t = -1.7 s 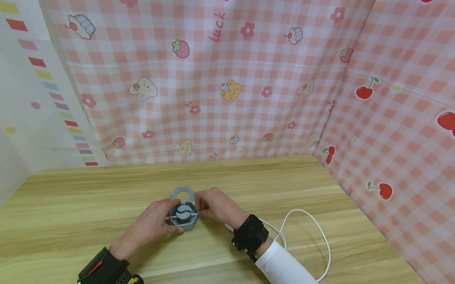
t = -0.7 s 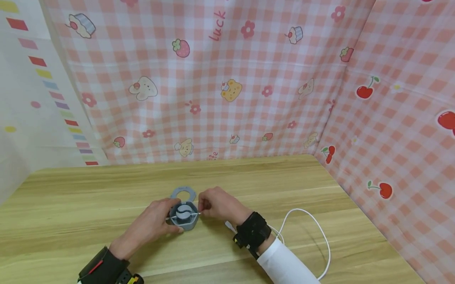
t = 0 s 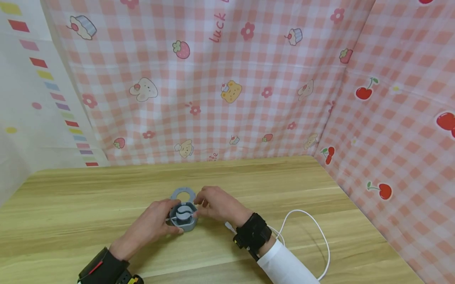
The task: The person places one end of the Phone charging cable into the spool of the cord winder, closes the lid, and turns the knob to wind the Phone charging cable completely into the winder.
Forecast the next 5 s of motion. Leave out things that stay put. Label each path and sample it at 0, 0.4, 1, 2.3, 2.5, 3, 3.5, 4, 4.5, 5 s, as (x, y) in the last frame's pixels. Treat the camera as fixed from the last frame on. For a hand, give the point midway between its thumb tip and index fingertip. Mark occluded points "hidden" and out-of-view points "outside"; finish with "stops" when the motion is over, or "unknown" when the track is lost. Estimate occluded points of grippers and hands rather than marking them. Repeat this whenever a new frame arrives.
gray hexagonal cord winder: (184, 214) (184, 214) (190, 205) (194, 195) (196, 197) (210, 216) (202, 209) (197, 204) stops
left hand: (184, 216) (184, 216) (190, 205) (187, 190) (190, 193) (203, 211) (197, 200) (189, 189) (194, 194) (194, 194)
right hand: (194, 208) (189, 215) (195, 204) (202, 189) (213, 173) (216, 177) (210, 183) (205, 198) (203, 183) (204, 188)

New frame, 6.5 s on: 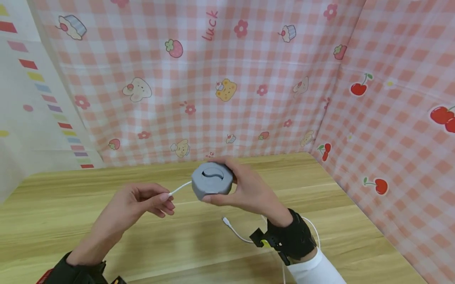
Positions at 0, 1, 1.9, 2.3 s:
gray hexagonal cord winder: (212, 181) (195, 130) (204, 110) (196, 66)
white phone charging cable: (181, 187) (155, 160) (167, 147) (166, 129)
left hand: (173, 197) (174, 174) (171, 183) (203, 195)
right hand: (206, 179) (190, 130) (199, 106) (192, 66)

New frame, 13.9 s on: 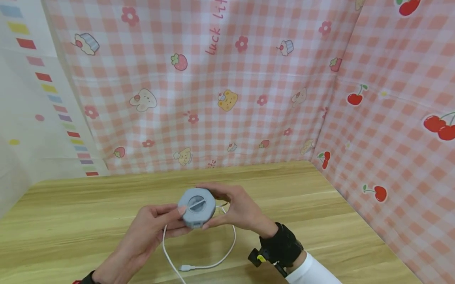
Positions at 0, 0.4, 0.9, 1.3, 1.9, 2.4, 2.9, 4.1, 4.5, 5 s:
gray hexagonal cord winder: (196, 207) (197, 208) (196, 210) (201, 221) (200, 221) (199, 226) (199, 225) (199, 225) (201, 233) (199, 226)
white phone charging cable: (165, 250) (174, 247) (173, 247) (177, 253) (178, 255) (169, 257) (166, 256) (162, 265) (158, 262) (160, 258)
left hand: (188, 203) (192, 200) (194, 204) (201, 212) (203, 213) (202, 217) stops
right hand: (200, 204) (200, 204) (202, 198) (203, 217) (205, 209) (202, 217) (203, 222) (202, 216) (204, 226) (202, 220)

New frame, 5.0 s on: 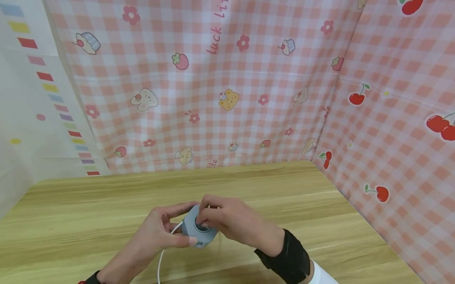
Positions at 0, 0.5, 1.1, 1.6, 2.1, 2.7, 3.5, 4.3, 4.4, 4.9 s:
gray hexagonal cord winder: (200, 226) (202, 230) (204, 238) (201, 223) (205, 235) (205, 243) (207, 231) (203, 220) stops
white phone charging cable: (161, 258) (165, 260) (159, 264) (177, 229) (180, 235) (179, 235) (181, 231) (178, 226) stops
left hand: (199, 217) (202, 220) (202, 225) (201, 215) (204, 224) (203, 227) (205, 220) (200, 213) stops
right hand: (203, 220) (204, 224) (204, 232) (206, 217) (206, 225) (208, 237) (206, 226) (207, 213) (206, 212) (206, 216)

